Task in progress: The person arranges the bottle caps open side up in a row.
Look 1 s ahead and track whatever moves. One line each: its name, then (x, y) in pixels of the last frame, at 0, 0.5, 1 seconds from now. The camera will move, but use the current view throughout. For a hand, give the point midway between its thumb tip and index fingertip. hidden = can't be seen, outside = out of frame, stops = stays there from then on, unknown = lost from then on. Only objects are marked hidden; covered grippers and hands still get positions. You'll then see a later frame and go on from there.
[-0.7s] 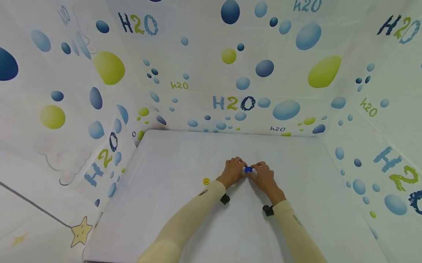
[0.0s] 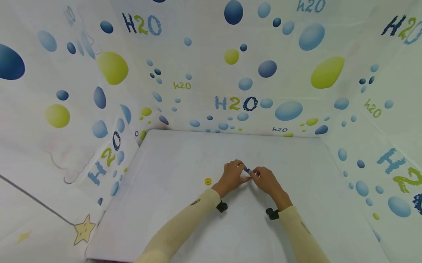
blue bottle cap: (248, 171) (248, 176) (247, 180)

